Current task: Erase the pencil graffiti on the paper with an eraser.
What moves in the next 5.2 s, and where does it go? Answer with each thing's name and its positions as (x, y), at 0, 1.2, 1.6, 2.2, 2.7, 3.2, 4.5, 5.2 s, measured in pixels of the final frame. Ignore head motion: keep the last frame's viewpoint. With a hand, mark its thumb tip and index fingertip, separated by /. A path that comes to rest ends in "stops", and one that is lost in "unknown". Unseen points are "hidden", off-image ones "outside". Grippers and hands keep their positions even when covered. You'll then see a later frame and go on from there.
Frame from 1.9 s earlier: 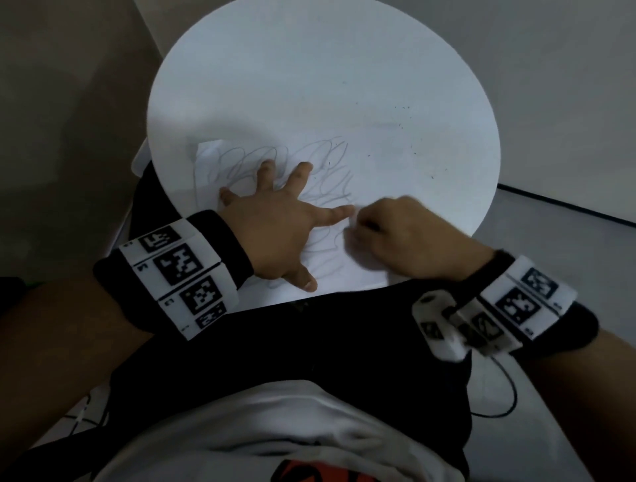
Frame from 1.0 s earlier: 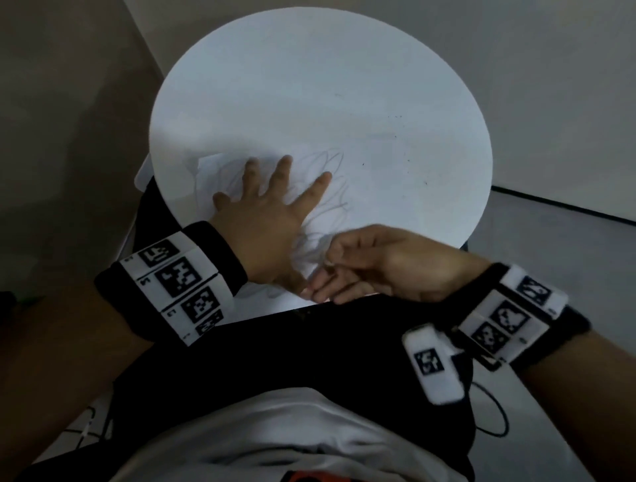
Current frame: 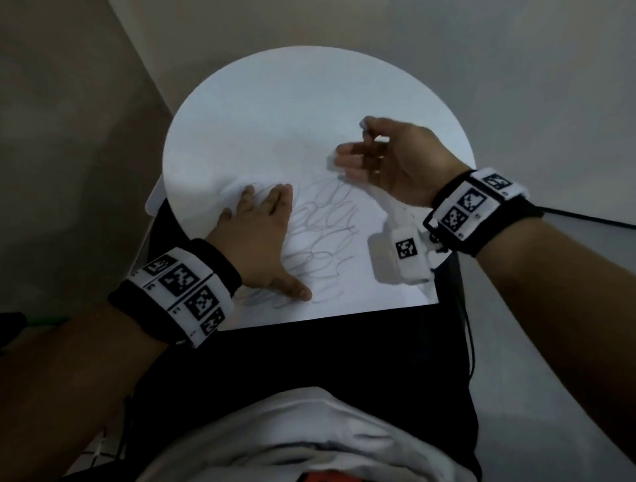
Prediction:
white paper sheet with pencil scribbles: (323, 247) (311, 241) (314, 246) (317, 249) (320, 250) (311, 244) stops
left hand: (313, 296)/(287, 187) (334, 287)/(342, 208) (336, 298)/(348, 214) (338, 302)/(341, 210) (339, 301)/(342, 211) (326, 300)/(334, 203) (331, 297)/(334, 202) (334, 295)/(332, 201)
right hand: (362, 125)/(366, 139) (358, 223)/(385, 238) (342, 240)/(363, 253) (354, 224)/(378, 240) (350, 226)/(377, 241) (373, 176)/(367, 182) (370, 223)/(390, 241) (346, 246)/(372, 261)

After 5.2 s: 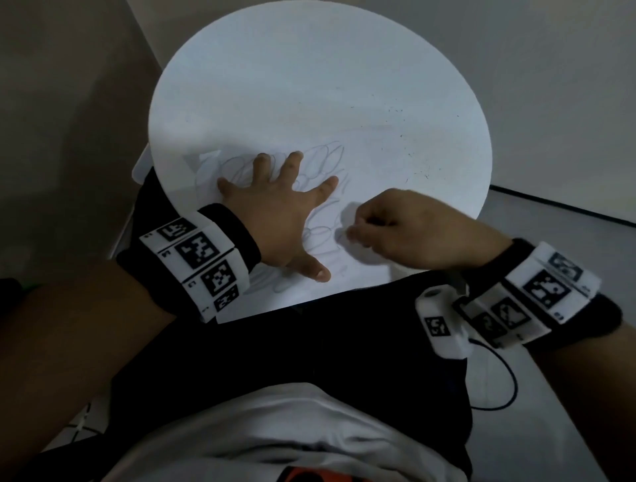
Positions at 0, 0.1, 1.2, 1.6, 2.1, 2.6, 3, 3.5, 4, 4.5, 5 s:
small white eraser: hidden hidden (347, 228) (341, 236) hidden hidden hidden hidden (388, 168) (400, 154) (376, 194)
white paper sheet with pencil scribbles: (308, 221) (307, 224) (312, 221) (302, 236) (302, 253) (311, 255) (310, 257) (307, 258) (315, 242) (315, 231) (305, 235)
left hand: (332, 279)/(335, 177) (333, 283)/(336, 181) (332, 285)/(337, 180) (336, 261)/(334, 184) (336, 274)/(338, 184) (338, 277)/(346, 187) (338, 280)/(347, 188) (338, 281)/(346, 188) (322, 278)/(338, 175) (297, 276)/(321, 171) (288, 268)/(313, 158)
right hand: (348, 227)/(375, 245) (344, 227)/(374, 246) (343, 221)/(372, 239) (339, 228)/(371, 251) (333, 239)/(364, 256) (358, 202)/(380, 225) (336, 227)/(364, 248) (334, 237)/(365, 256) (393, 161)/(402, 191) (398, 158)/(393, 170) (381, 190)/(364, 202)

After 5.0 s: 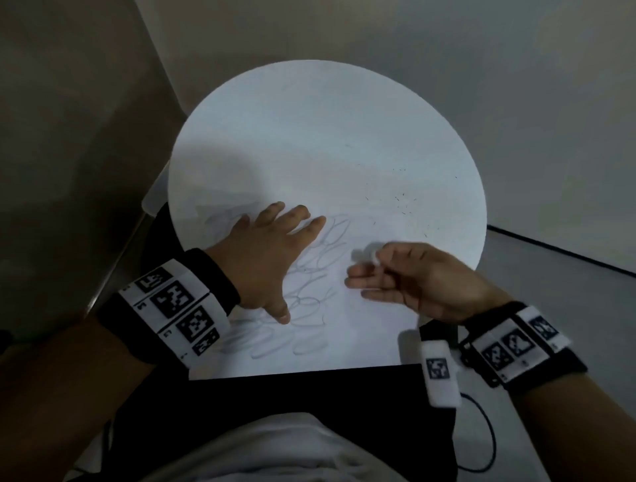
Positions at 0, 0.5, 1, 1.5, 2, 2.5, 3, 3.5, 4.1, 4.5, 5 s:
small white eraser: (377, 256) (428, 184) (403, 201) (380, 216) (357, 231) (357, 229) (358, 230) (340, 241) (348, 228) (346, 221) (360, 205)
white paper sheet with pencil scribbles: (308, 288) (306, 280) (308, 271) (318, 278) (320, 283) (319, 277) (320, 277) (319, 275) stops
left hand: (290, 320)/(320, 214) (294, 304)/(311, 206) (300, 301)/(303, 188) (318, 275)/(315, 213) (335, 286)/(336, 218) (334, 285)/(337, 218) (334, 285)/(336, 218) (336, 284)/(337, 214) (335, 285)/(336, 214) (333, 285)/(332, 210) (333, 286)/(330, 209)
right hand: (381, 252)/(365, 264) (424, 190)/(420, 199) (350, 206)/(336, 207) (372, 207)/(388, 225) (360, 239)/(367, 247) (358, 234)/(364, 241) (359, 232)/(364, 237) (342, 245)/(346, 248) (352, 229)/(352, 231) (348, 226)/(351, 226) (360, 209)/(366, 213)

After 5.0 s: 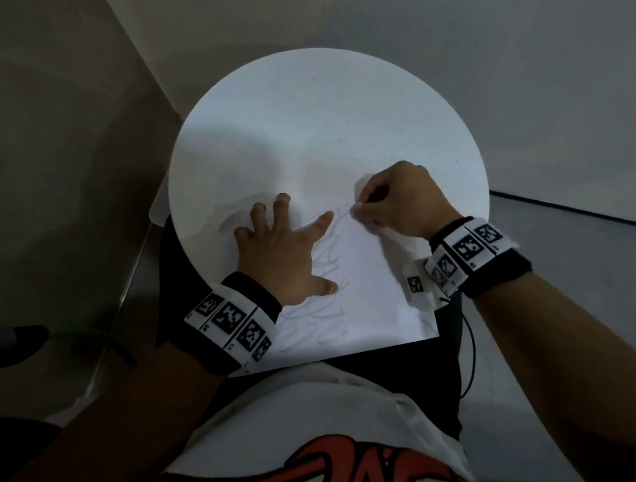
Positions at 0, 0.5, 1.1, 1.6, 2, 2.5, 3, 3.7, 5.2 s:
small white eraser: (358, 205) (338, 217) (349, 201) (330, 218) hidden hidden hidden hidden (324, 218)
left hand: (339, 287)/(329, 210) (338, 287)/(322, 207) (335, 288)/(320, 207) (337, 289)/(320, 208) (337, 289)/(323, 208) (336, 289)/(321, 209) (334, 291)/(319, 210) (333, 287)/(289, 198) (314, 286)/(288, 215)
right hand: (359, 209)/(365, 212) (341, 221)/(345, 222) (355, 206)/(359, 211) (338, 221)/(343, 227) (351, 201)/(354, 207) (351, 202)/(351, 207) (344, 212)/(346, 218) (334, 215)/(325, 211) (329, 216)/(338, 227)

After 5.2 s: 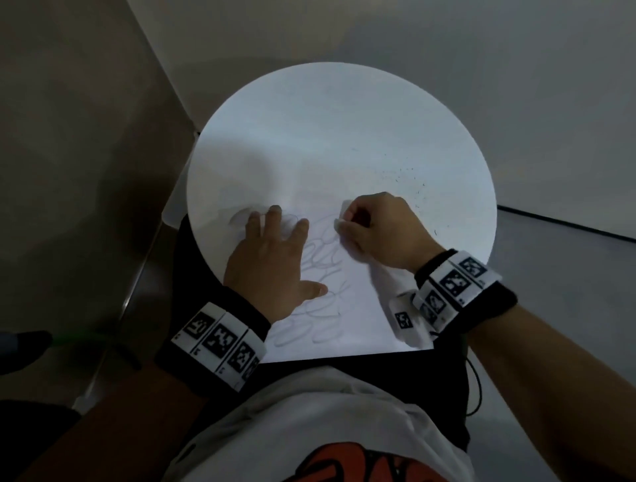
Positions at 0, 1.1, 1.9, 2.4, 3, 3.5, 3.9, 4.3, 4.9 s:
small white eraser: (339, 223) hidden hidden (345, 221) (342, 229) (339, 235) (337, 240) hidden hidden
left hand: (327, 288)/(304, 219) (333, 289)/(314, 221) (334, 289)/(313, 222) (335, 290)/(321, 219) (337, 291)/(333, 204) (340, 287)/(335, 201) (342, 286)/(336, 202) (343, 288)/(335, 201) (345, 293)/(337, 202)
right hand: (344, 221)/(352, 232) (343, 212)/(347, 224) (336, 223)/(341, 235) (349, 218)/(357, 230) (349, 221)/(364, 232) (348, 223)/(358, 235) (344, 238)/(353, 250) (351, 240)/(362, 247) (340, 245)/(352, 252)

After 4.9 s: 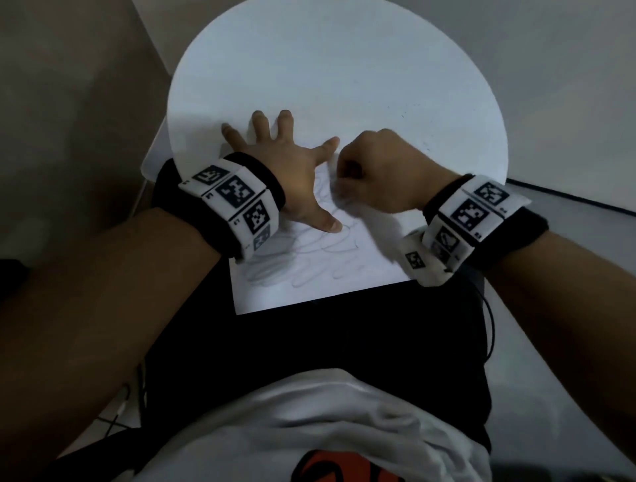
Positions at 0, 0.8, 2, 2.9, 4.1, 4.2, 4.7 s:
small white eraser: hidden hidden (340, 198) hidden (368, 216) (379, 200) (378, 209)
white paper sheet with pencil scribbles: (328, 214) (332, 213) (332, 216) (337, 215) (338, 208) stops
left hand: (348, 228)/(338, 133) (349, 227)/(338, 132) (309, 252)/(285, 160) (324, 249)/(324, 178) (368, 252)/(367, 182) stops
right hand: (342, 178)/(354, 188) (352, 187)/(361, 196) (344, 192)/(330, 199) (440, 120)/(440, 123) (367, 214)/(372, 214) (373, 205)/(380, 205) (375, 210)/(383, 213)

